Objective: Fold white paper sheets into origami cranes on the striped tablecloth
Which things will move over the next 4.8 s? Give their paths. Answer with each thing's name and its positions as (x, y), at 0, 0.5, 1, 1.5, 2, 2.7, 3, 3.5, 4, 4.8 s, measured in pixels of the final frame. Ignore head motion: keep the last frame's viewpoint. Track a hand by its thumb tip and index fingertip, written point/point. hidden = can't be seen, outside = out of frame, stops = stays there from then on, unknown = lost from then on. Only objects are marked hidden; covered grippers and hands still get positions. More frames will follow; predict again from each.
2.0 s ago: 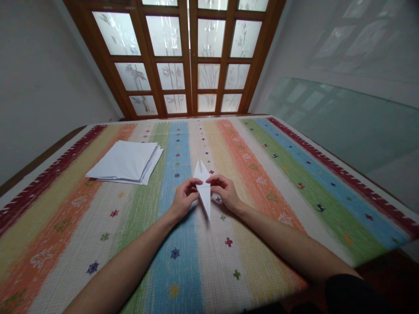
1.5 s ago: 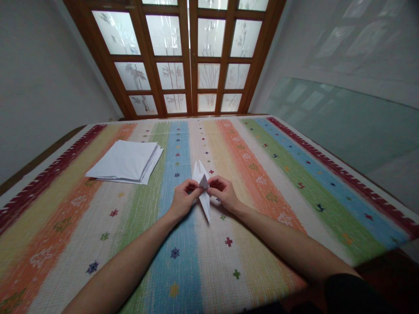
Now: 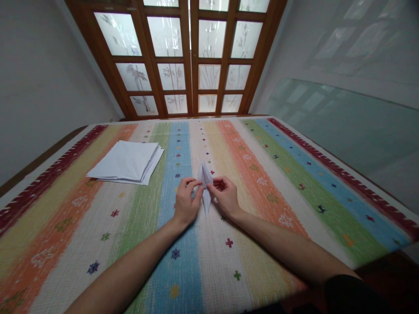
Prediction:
white origami crane: (206, 186) (194, 185) (199, 184) (203, 180) (211, 191) (204, 181) (203, 179) (202, 179) stops
left hand: (203, 188)/(203, 185) (194, 181)/(187, 180) (200, 186)/(191, 179) (208, 191)/(198, 181) (210, 196)/(204, 187) (200, 186)/(192, 183) (200, 185)/(191, 181) (199, 186)/(193, 182) (201, 188)/(197, 188) (201, 186)/(197, 185)
right hand: (207, 185)/(211, 184) (208, 194)/(198, 188) (205, 192)/(202, 193) (207, 187)/(212, 181) (209, 181)/(212, 185) (204, 189)/(208, 188) (206, 186)/(206, 181) (207, 187)/(205, 184) (208, 185)/(210, 179) (206, 189)/(206, 188)

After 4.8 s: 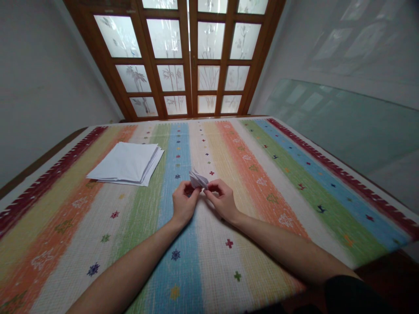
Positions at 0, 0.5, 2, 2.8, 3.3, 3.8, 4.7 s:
white origami crane: (199, 181) (198, 180) (204, 191) (199, 198) (197, 199) (203, 187) (201, 191)
left hand: (201, 187)/(197, 186) (201, 187)/(200, 188) (204, 190)/(203, 187) (196, 183)/(192, 189) (193, 179)/(189, 190) (190, 181)/(186, 186) (202, 191)/(201, 188)
right hand: (206, 190)/(206, 189) (205, 193)/(197, 186) (205, 188)/(207, 191) (197, 209)/(200, 204) (199, 205)/(203, 204) (206, 194)/(210, 196) (206, 191)/(203, 193)

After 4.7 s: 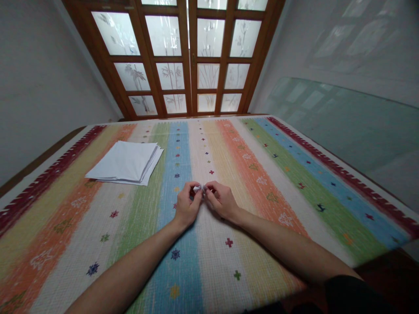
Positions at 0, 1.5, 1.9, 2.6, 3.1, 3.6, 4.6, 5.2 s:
white origami crane: (200, 190) (206, 185) (209, 183) (209, 178) (210, 177) (208, 174) (200, 173) (196, 187)
left hand: (201, 191)/(201, 188) (200, 188)/(193, 184) (201, 183)/(201, 190) (196, 180)/(194, 188) (196, 180)/(193, 188) (189, 174)/(188, 183) (191, 178)/(187, 174) (197, 182)/(194, 180)
right hand: (206, 191)/(203, 192) (212, 175)/(213, 186) (218, 173)/(218, 183) (224, 167)/(224, 174) (225, 166)/(224, 171) (225, 168)/(227, 165) (218, 174)/(217, 170) (210, 183)/(210, 181)

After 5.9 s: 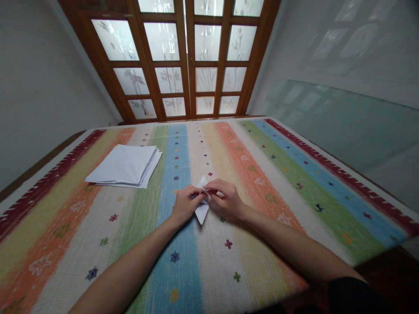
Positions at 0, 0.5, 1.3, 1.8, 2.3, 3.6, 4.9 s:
white origami crane: (203, 201) (203, 200) (202, 200) (201, 198) (206, 197) (198, 186) (203, 179)
left hand: (205, 194)/(207, 196) (206, 194)/(207, 195) (204, 192)/(205, 195) (204, 191)/(203, 192) (205, 195)/(202, 191) (191, 184)/(186, 178) (185, 178)/(181, 177)
right hand: (209, 192)/(204, 192) (210, 192)/(204, 193) (211, 192)/(207, 195) (208, 192)/(206, 191) (208, 189)/(208, 193) (205, 192)/(208, 192) (218, 173)/(221, 179)

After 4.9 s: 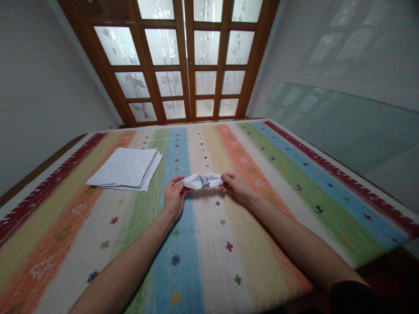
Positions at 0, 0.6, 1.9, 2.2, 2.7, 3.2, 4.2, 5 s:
white origami crane: (204, 181) (206, 182) (253, 154) (256, 154) stops
white paper sheet: (124, 167) (124, 167) (124, 167) (124, 167) (124, 167) (124, 167) (144, 161) (208, 190)
left hand: (185, 180)/(182, 179) (187, 183)/(183, 181) (186, 182)/(183, 183) (186, 182)/(184, 183) (175, 175)/(173, 172) (148, 175)/(136, 170) (149, 169)/(151, 172) (198, 219)/(203, 202)
right hand: (218, 175)/(222, 181) (221, 177)/(227, 180) (258, 166)/(263, 162) (261, 164)/(262, 160) (262, 163)/(266, 158) (265, 163)/(271, 158) (261, 162)/(267, 155) (227, 200)/(219, 193)

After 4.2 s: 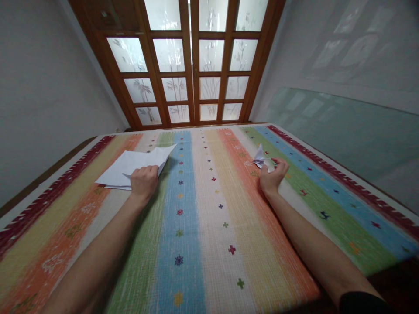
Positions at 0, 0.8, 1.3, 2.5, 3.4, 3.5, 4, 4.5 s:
white paper sheet: (151, 163) (211, 192) (211, 184) (217, 194) (209, 194) (206, 195) (197, 193) (202, 196)
left hand: (155, 171)/(156, 174) (201, 221)/(206, 204) (187, 197)/(192, 197) (214, 215)/(214, 193) (211, 203)/(208, 184) (208, 199)/(206, 183) (181, 180)/(182, 175) (206, 189)/(204, 184)
right hand: (264, 166)/(270, 160) (230, 203)/(222, 196) (234, 193)/(227, 195) (234, 174)/(233, 170) (218, 181)/(212, 168) (213, 190)/(208, 172) (205, 210)/(200, 195) (217, 184)/(217, 166)

